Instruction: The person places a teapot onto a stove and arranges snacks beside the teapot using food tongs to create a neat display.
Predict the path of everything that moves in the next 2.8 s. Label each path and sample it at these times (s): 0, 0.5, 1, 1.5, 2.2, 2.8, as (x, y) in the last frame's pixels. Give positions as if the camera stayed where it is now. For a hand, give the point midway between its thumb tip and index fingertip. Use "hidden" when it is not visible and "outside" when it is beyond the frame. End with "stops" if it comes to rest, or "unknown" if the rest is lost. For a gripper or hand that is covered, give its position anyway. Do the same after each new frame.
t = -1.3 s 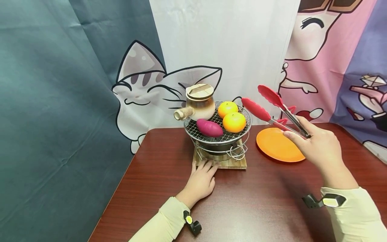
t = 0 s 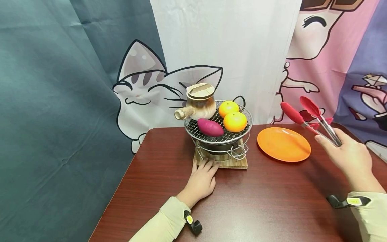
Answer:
red-tipped metal food tongs: (314, 122) (329, 133) (336, 141) (335, 146) stops
right hand: (325, 134) (339, 145) (346, 152) (346, 159) (350, 159) (350, 158)

